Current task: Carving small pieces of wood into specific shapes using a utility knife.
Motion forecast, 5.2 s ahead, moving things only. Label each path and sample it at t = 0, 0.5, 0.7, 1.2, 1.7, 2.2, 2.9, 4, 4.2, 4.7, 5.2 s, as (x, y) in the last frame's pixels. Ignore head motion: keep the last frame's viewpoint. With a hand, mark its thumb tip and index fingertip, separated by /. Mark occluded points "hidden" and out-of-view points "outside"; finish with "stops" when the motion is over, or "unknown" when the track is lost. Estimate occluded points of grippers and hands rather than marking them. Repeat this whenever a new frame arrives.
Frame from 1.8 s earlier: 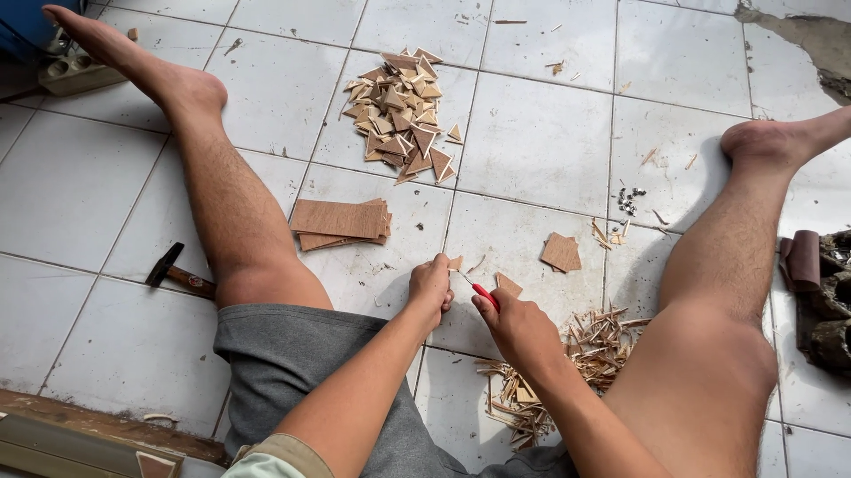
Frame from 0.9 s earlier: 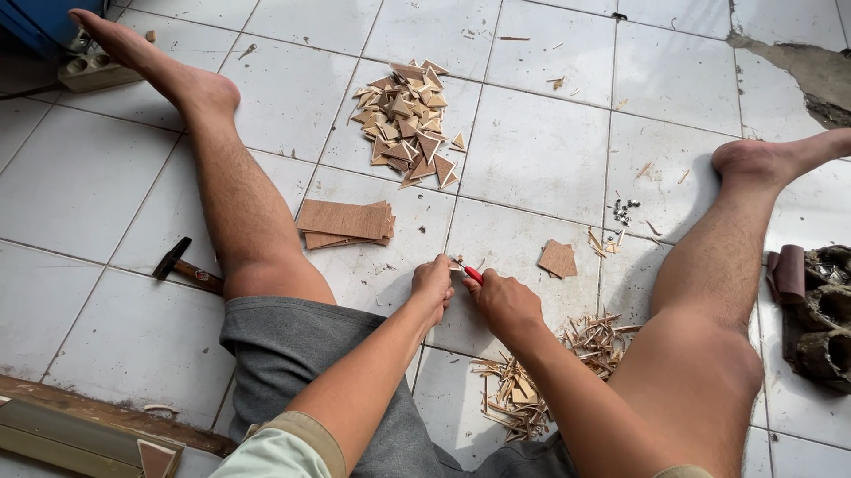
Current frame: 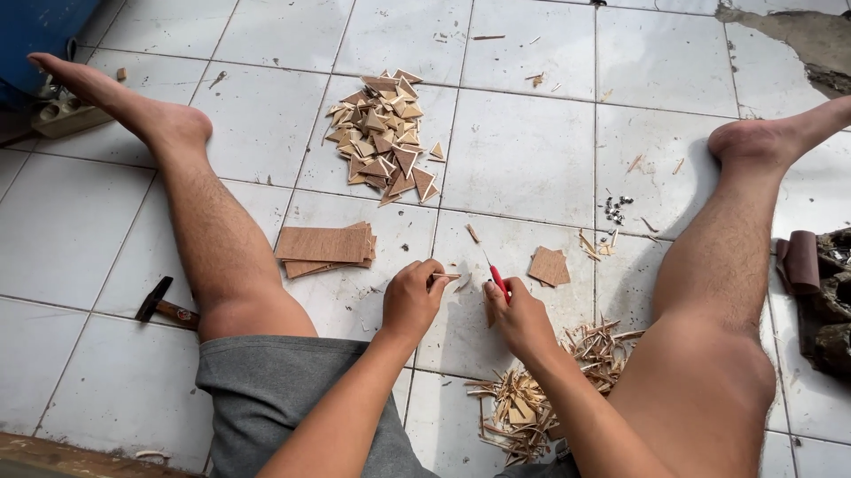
red utility knife: (496, 276) (471, 298) (472, 298) (472, 300) (472, 307) (469, 308) (499, 283) (472, 306) (471, 306) (520, 275) (539, 269)
stack of rectangular plywood strips: (326, 247) (326, 247) (326, 247) (326, 247) (326, 247) (326, 247) (326, 247) (326, 247) (326, 247) (311, 256) hidden
small plywood triangle: (445, 276) (446, 283) (444, 282) (447, 288) (446, 294) (438, 293) (458, 303) (442, 294) (440, 292) (487, 278) (487, 278)
left hand: (443, 280)/(439, 279) (444, 286)/(442, 276) (442, 288)/(442, 279) (441, 289)/(445, 286) (445, 291)/(446, 288) (438, 289)/(435, 286) (457, 309)/(458, 300) (440, 293)/(438, 296) (436, 293)/(433, 296) (409, 280)/(397, 225) (292, 365)/(291, 309)
right hand: (489, 283)/(495, 296) (471, 305)/(478, 318) (469, 303)/(477, 320) (469, 308)/(477, 329) (471, 315)/(481, 333) (469, 318)/(481, 338) (473, 293)/(483, 314) (469, 310)/(481, 340) (471, 309)/(481, 341) (488, 286)/(487, 295) (505, 274)/(504, 280)

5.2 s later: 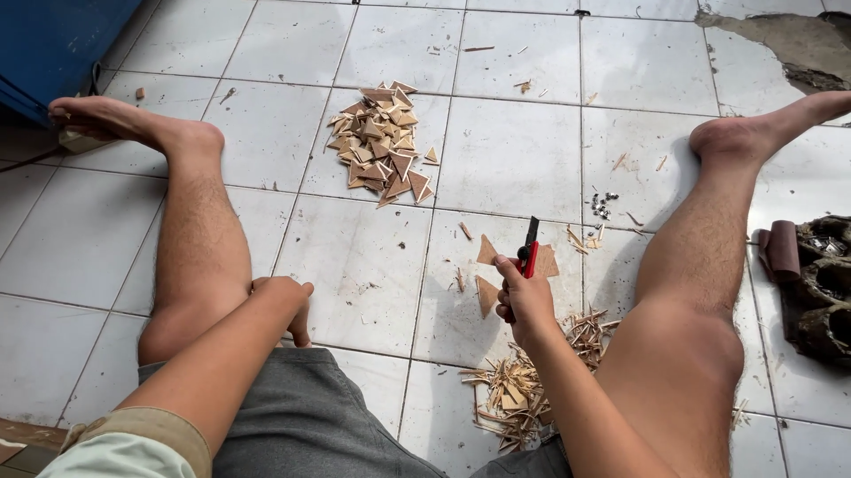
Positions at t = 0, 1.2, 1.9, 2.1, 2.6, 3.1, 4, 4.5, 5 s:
red utility knife: (529, 254) (469, 274) (464, 293) (469, 293) (485, 278) (497, 261) (459, 305) (457, 305) (454, 291)
small plywood triangle: (487, 251) (433, 271) (434, 281) (436, 283) (427, 268) (448, 263) (424, 281) stops
left hand: (302, 356)/(300, 304) (439, 278)/(440, 274) (440, 285)/(436, 287) (443, 284)/(437, 286) (433, 273)/(428, 278) (450, 259)/(442, 274) (428, 280)/(435, 291) stops
right hand: (498, 260)/(498, 266) (473, 282)/(462, 305) (460, 297)/(475, 315) (464, 297)/(484, 317) (490, 270)/(477, 302) (468, 273)/(475, 281) (455, 309)/(468, 325) (451, 307)/(467, 325) (448, 292)/(466, 313)

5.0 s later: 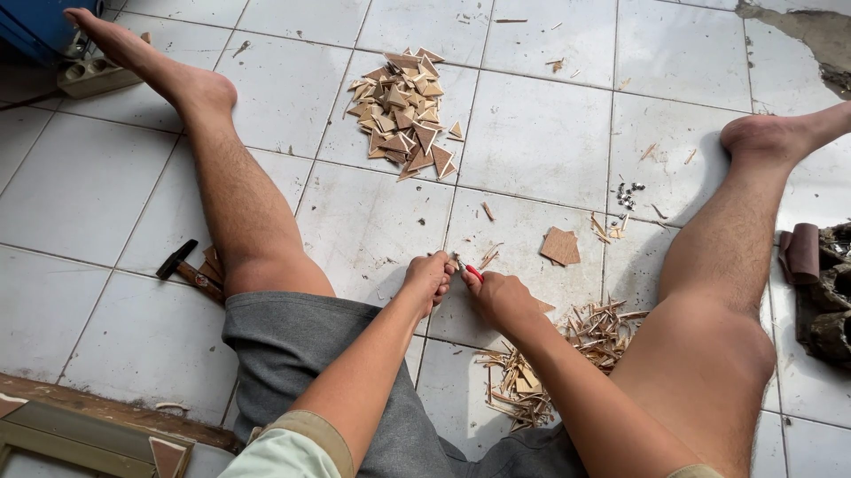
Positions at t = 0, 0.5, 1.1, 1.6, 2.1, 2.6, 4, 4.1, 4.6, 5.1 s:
red utility knife: (472, 272) (517, 258) (492, 262) (483, 287) (481, 283) (483, 267) (603, 217) (622, 211) (606, 209) (586, 228)
small plywood triangle: (451, 263) (478, 277) (466, 255) (458, 259) (458, 258) (460, 260) (529, 288) (532, 295) (554, 288) (541, 276)
left hand: (447, 262)/(451, 271) (483, 267)/(475, 284) (465, 264)/(461, 270) (449, 257)/(453, 271) (448, 260)/(459, 272) (449, 257)/(459, 268) (521, 296)/(515, 307) (527, 305)/(509, 322) (551, 320)/(564, 262) (529, 275)/(531, 276)
right hand: (467, 273)/(481, 296) (491, 270)/(497, 279) (488, 273)/(486, 279) (482, 292)/(494, 304) (480, 288)/(494, 301) (483, 269)/(495, 288) (608, 214)/(588, 251) (626, 210)/(605, 247) (611, 215)/(592, 244) (585, 232)/(573, 259)

